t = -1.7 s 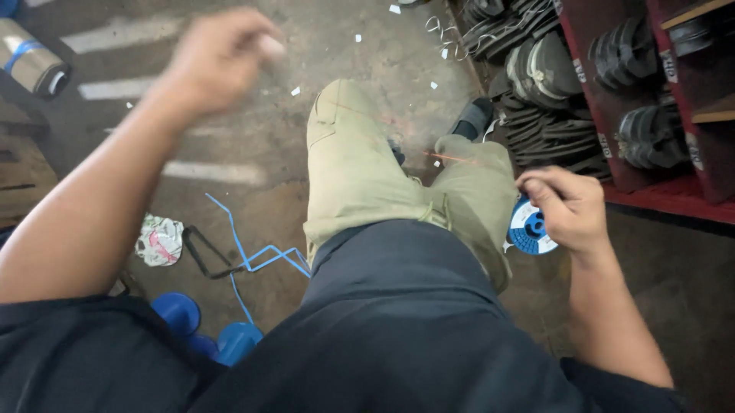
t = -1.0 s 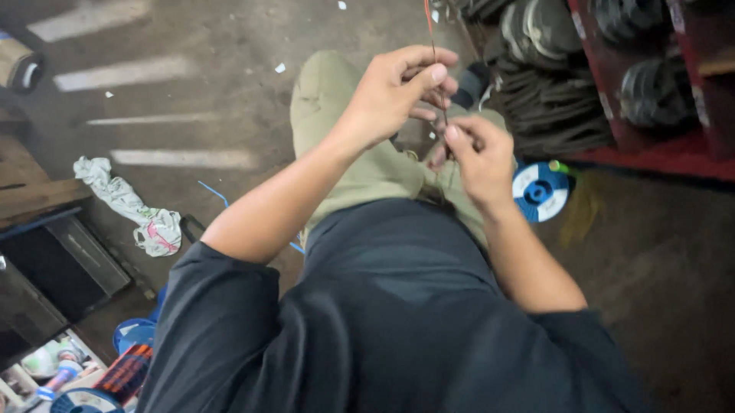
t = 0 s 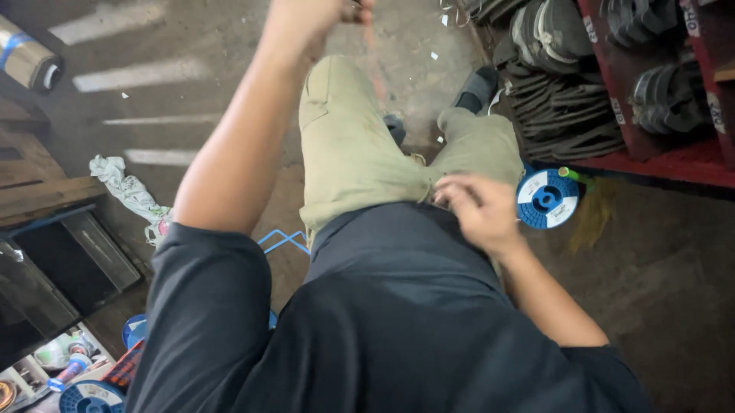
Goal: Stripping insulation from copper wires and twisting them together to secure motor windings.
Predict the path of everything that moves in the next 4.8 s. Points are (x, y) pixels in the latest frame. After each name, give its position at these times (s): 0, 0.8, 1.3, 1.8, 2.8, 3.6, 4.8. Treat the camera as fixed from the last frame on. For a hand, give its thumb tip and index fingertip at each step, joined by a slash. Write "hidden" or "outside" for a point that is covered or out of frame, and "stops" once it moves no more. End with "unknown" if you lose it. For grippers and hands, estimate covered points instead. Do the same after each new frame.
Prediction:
thin copper wire strands: (370, 40) (446, 104) (487, 93) (406, 103) (457, 101) (472, 108) (487, 111)
left hand: (347, 12)/outside (416, 110)/(409, 133) (347, 141)/(349, 161) (401, 123)/(411, 120) (417, 175)/(425, 179) (382, 206)/(386, 209) (471, 120)/(478, 123)
right hand: (448, 186)/(439, 186) (513, 73)/(514, 77) (585, 58)/(585, 63) (447, 125)/(441, 120) (457, 99)/(450, 101) (519, 47)/(510, 52) (511, 83)/(500, 88)

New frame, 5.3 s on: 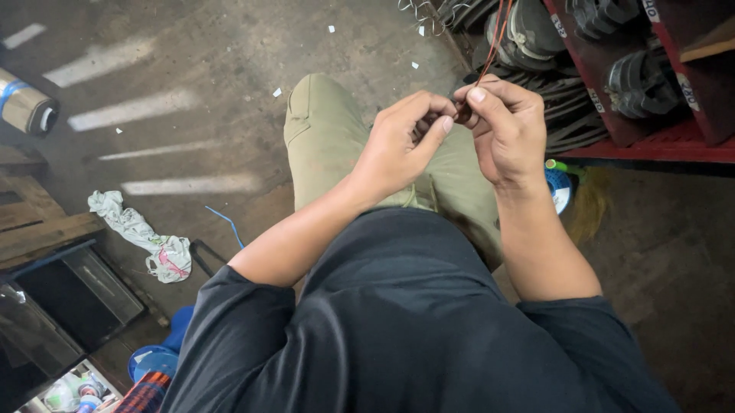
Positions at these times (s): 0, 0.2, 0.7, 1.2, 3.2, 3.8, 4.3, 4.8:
thin copper wire strands: (459, 110) (463, 109) (462, 110) (473, 108) (447, 111) (473, 125) (471, 148) (474, 154)
left hand: (448, 120)/(451, 119) (452, 118)/(455, 119) (451, 115)/(453, 122) (466, 112)/(466, 118) (452, 104)/(453, 105) (463, 136)/(460, 144) (456, 150)/(460, 157) (463, 156)/(458, 166)
right hand: (470, 92)/(461, 94) (469, 94)/(461, 95) (487, 85)/(484, 87) (485, 82)/(488, 89) outside/(694, 3) (483, 118)/(489, 133) (478, 151)/(481, 148) (479, 151)/(484, 174)

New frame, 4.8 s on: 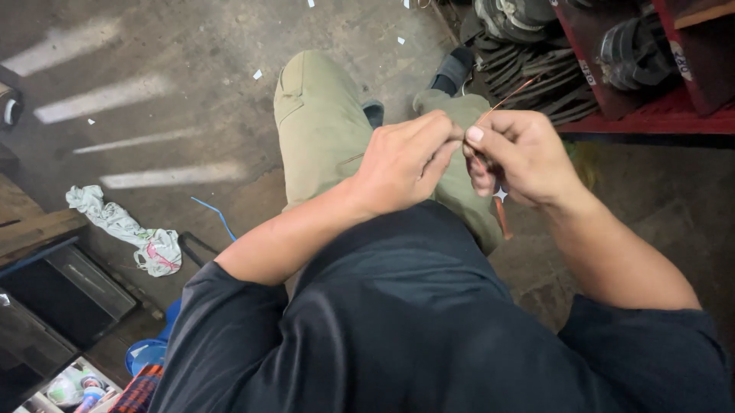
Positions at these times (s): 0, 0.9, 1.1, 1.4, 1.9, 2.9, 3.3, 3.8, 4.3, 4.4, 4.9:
thin copper wire strands: (464, 137) (472, 151) (475, 133) (478, 140) (474, 134) (488, 139) (489, 137) (495, 143) stops
left hand: (453, 139)/(447, 150) (461, 158)/(453, 159) (462, 139)/(454, 146) (468, 135)/(461, 144) (457, 143)/(452, 148) (474, 141)/(464, 146) (475, 151)/(465, 159) (475, 145)/(469, 153) (480, 162)/(474, 166) (476, 157)/(470, 164) (482, 155)/(474, 161)
right hand: (470, 133)/(475, 157) (478, 139)/(482, 162) (485, 134)/(489, 132) (480, 138)/(484, 132) (477, 128)/(475, 142) (488, 137)/(493, 135) (494, 139)/(495, 147) (496, 141)/(498, 140) (497, 140)/(497, 160) (502, 138)/(498, 154) (502, 146)/(501, 146)

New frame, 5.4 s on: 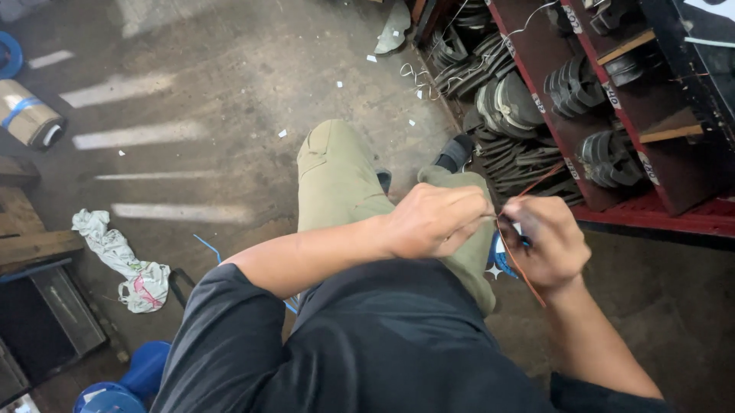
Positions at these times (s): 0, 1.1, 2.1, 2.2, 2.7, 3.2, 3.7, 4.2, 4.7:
thin copper wire strands: (495, 216) (502, 205) (493, 202) (496, 200) (489, 203) (479, 188) (468, 186) stops
left hand: (487, 217)/(485, 218) (493, 209)/(488, 209) (482, 195)/(496, 203) (484, 195)/(499, 205) (471, 205)/(471, 222) (448, 199)/(446, 198) (438, 193)/(444, 189) (440, 192)/(444, 190) (441, 187)/(444, 189)
right hand: (498, 212)/(502, 210) (518, 199)/(508, 219) (506, 195)/(505, 208) (510, 194)/(509, 204) (523, 188)/(520, 195) (518, 182)/(514, 194) (494, 186)/(489, 185) (496, 185)/(492, 183) (490, 195)/(486, 194)

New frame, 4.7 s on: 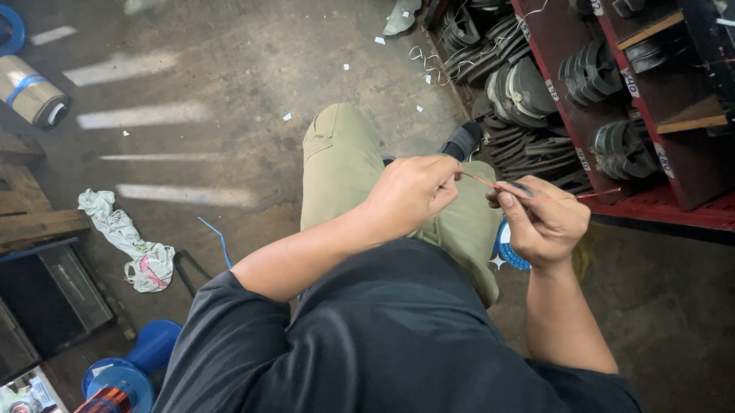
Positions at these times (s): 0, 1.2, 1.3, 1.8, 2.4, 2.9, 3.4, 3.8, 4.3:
thin copper wire strands: (477, 179) (486, 193) (485, 188) (487, 195) (502, 189) (489, 196) (488, 195) (494, 200) (487, 210)
left hand: (450, 175)/(453, 178) (454, 196)/(451, 204) (452, 187)/(444, 199) (460, 200)/(466, 211) (472, 190)/(490, 192) (467, 207)/(467, 208) (468, 201)/(464, 210) (487, 204)/(484, 214) (468, 211)/(465, 221)
right hand: (500, 186)/(497, 184) (522, 192)/(518, 187) (523, 190)/(517, 187) (523, 189)/(516, 189) (534, 184)/(527, 182) (531, 174)/(524, 174) (524, 181)/(524, 179) (499, 197)/(501, 196) (517, 205)/(523, 205)

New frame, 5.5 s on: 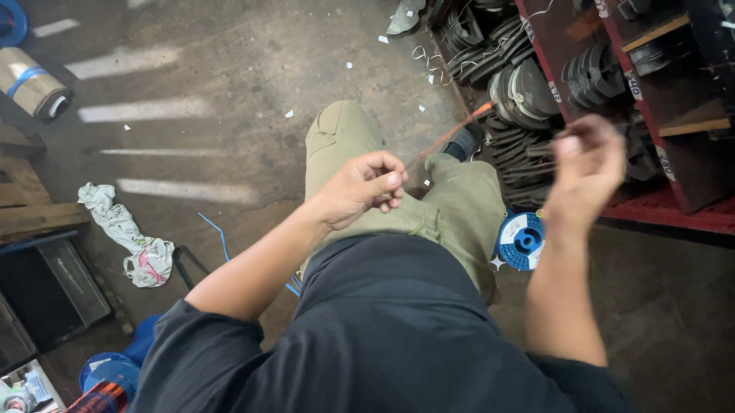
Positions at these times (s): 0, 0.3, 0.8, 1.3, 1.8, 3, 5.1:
thin copper wire strands: (425, 155) (445, 157) (458, 156) (482, 175) (490, 175) (489, 171) (539, 129)
left hand: (403, 179)/(403, 182) (434, 189)/(429, 187) (438, 209)/(434, 212) (423, 247)/(420, 248) (404, 234)/(393, 235) (477, 178)/(489, 179) (532, 134)/(534, 137)
right hand: (557, 140)/(573, 124) (439, 180)/(435, 173) (459, 160)/(456, 163) (524, 126)/(516, 129) (564, 113)/(558, 117) (521, 152)/(511, 158) outside

